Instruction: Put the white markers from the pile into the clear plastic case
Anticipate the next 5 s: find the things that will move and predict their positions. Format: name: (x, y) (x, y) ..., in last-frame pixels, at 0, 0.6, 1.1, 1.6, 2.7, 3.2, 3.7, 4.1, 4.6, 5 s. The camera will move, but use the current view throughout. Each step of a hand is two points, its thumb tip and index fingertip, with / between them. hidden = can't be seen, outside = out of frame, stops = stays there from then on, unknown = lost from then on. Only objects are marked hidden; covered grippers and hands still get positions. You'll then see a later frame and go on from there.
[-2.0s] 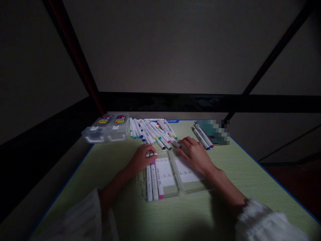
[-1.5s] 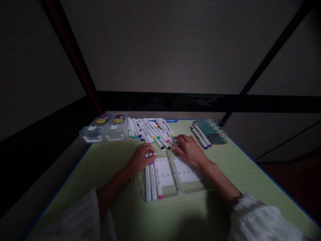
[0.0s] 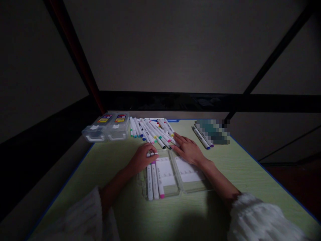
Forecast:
white marker with green end: hidden (170, 127) (171, 128) (171, 128) (173, 129) (174, 129) (176, 130) (177, 131) (177, 129) (177, 127)
right hand: (172, 146)/(172, 136) (173, 145)/(173, 138) (173, 144)/(174, 140) (173, 144)/(174, 140) (174, 143)/(176, 140) (175, 142)/(176, 139) (177, 141)/(177, 141) (178, 141)/(178, 142) (179, 141)/(179, 141) (179, 140)/(179, 139)

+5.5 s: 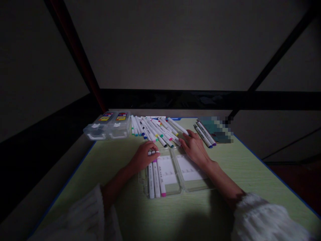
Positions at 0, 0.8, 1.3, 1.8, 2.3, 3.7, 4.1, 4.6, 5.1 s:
white marker with green end: (178, 127) (178, 126) (173, 130) (168, 133) (162, 139) (160, 140) (159, 142) (157, 148) (160, 155)
left hand: (158, 154)/(157, 154) (154, 147)/(155, 146) (152, 144)/(154, 138) (152, 143)/(147, 126) (152, 143)/(146, 126) (144, 138)/(143, 128) (143, 137)/(143, 130) (145, 139)/(146, 131) (150, 144)/(152, 138)
right hand: (181, 139)/(181, 138) (181, 141)/(182, 137) (178, 144)/(177, 139) (177, 146)/(174, 140) (175, 151)/(172, 146) (182, 155)/(167, 149) (179, 158)/(165, 153) (171, 168)/(162, 162) (165, 181)/(160, 166)

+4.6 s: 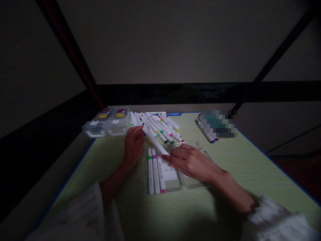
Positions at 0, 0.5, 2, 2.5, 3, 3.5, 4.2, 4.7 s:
white marker with green end: (157, 144) (160, 152) (163, 165) stops
left hand: (144, 135)/(145, 127) (150, 141)/(152, 134) (158, 147)/(161, 142) (159, 148)/(162, 143) stops
right hand: (171, 164)/(162, 158) (165, 177)/(159, 163) (164, 198)/(166, 183) (165, 200)/(166, 183) (165, 198)/(166, 185) stops

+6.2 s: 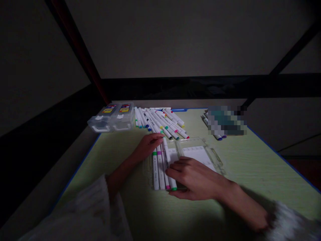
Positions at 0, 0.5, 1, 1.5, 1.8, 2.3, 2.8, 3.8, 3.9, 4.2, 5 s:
white marker with green end: (169, 163) (167, 160) (164, 153) (163, 149) (163, 145) (165, 139) (170, 138) (191, 124) (192, 125) (195, 125) (203, 124)
left hand: (163, 140)/(166, 138) (160, 134)/(163, 135) (154, 131)/(158, 131) (150, 130)/(153, 127) (149, 130)/(151, 126) (147, 130)/(149, 125) (149, 130)/(152, 127) (152, 132)/(155, 132) stops
right hand: (170, 193)/(172, 181) (169, 193)/(169, 179) (168, 187)/(165, 173) (171, 172)/(167, 167) (174, 165)/(169, 160) (181, 154)/(178, 153) (185, 152)/(185, 153) (200, 136)/(200, 136) (200, 136)/(200, 136) (203, 135)/(203, 135) (209, 132)/(210, 131)

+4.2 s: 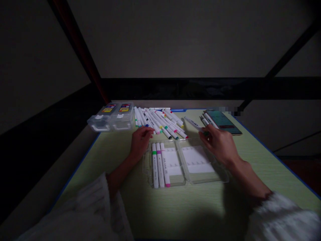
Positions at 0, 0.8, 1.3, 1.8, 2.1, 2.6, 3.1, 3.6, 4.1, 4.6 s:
white marker with green end: (194, 125) (202, 124) (205, 123) (205, 126) (205, 126) (206, 126) (207, 126) (207, 125) (210, 123) (213, 120)
left hand: (152, 131)/(155, 132) (152, 132)/(155, 133) (152, 132)/(155, 133) (153, 133)/(156, 134) (153, 134)/(156, 134) (154, 134)/(157, 135) (154, 134)/(158, 136) (155, 136)/(159, 137) (155, 137)/(157, 137) (153, 139)/(155, 139)
right hand: (201, 134)/(202, 134) (207, 131)/(208, 131) (212, 131)/(213, 129) (213, 137)/(215, 136) (212, 138)/(215, 140) (213, 138)/(215, 140) (214, 138)/(216, 139) (213, 138)/(216, 139) (213, 136)/(216, 137) (212, 135)/(214, 136)

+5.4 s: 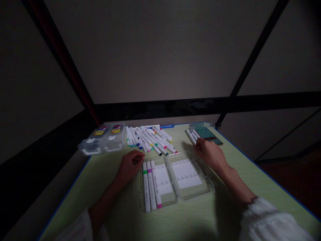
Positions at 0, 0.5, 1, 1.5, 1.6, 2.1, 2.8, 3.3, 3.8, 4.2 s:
white marker with red band: hidden hidden hidden (165, 134) (165, 134) (164, 134) (168, 134) (173, 136) (176, 136) (177, 137)
right hand: (197, 146)/(198, 147) (193, 147)/(194, 148) (187, 146)/(186, 147) (177, 141)/(176, 139) (173, 140)/(174, 137) (168, 144)/(170, 139) (172, 141)/(175, 144) (179, 142)/(181, 142) (183, 142)/(181, 142) (183, 141)/(182, 142)

